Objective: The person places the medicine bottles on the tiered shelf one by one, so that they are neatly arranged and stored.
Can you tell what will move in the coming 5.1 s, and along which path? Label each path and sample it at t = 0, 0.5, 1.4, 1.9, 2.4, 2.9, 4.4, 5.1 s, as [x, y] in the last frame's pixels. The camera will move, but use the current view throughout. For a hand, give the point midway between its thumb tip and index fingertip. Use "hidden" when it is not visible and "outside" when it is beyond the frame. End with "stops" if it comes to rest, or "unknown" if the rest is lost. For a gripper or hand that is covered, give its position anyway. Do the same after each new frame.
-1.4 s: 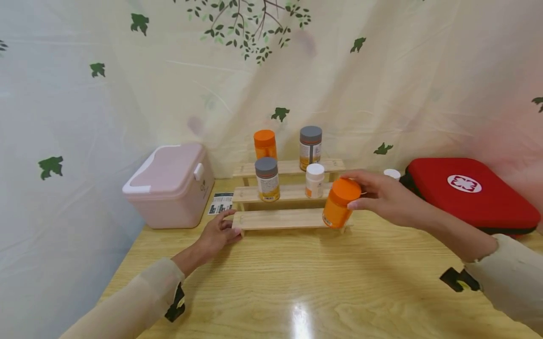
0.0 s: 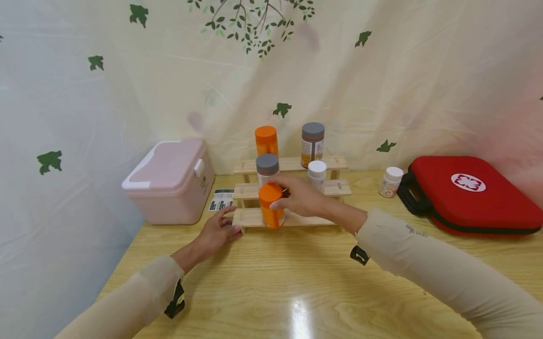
small white medicine bottle: [391, 183] [391, 183] [391, 183] [391, 183] [391, 183] [391, 183] [391, 181] [328, 204]
right hand: [268, 195] [268, 194] [360, 186] [396, 175] [397, 164] [389, 166] [388, 174] [326, 195]

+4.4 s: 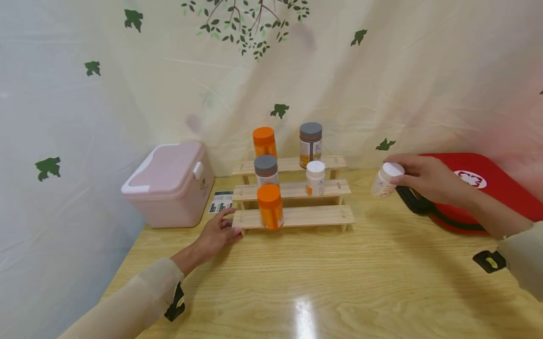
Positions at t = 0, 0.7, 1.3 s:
small white medicine bottle: [387, 180] [325, 203] [318, 208]
right hand: [387, 173] [325, 195] [317, 200]

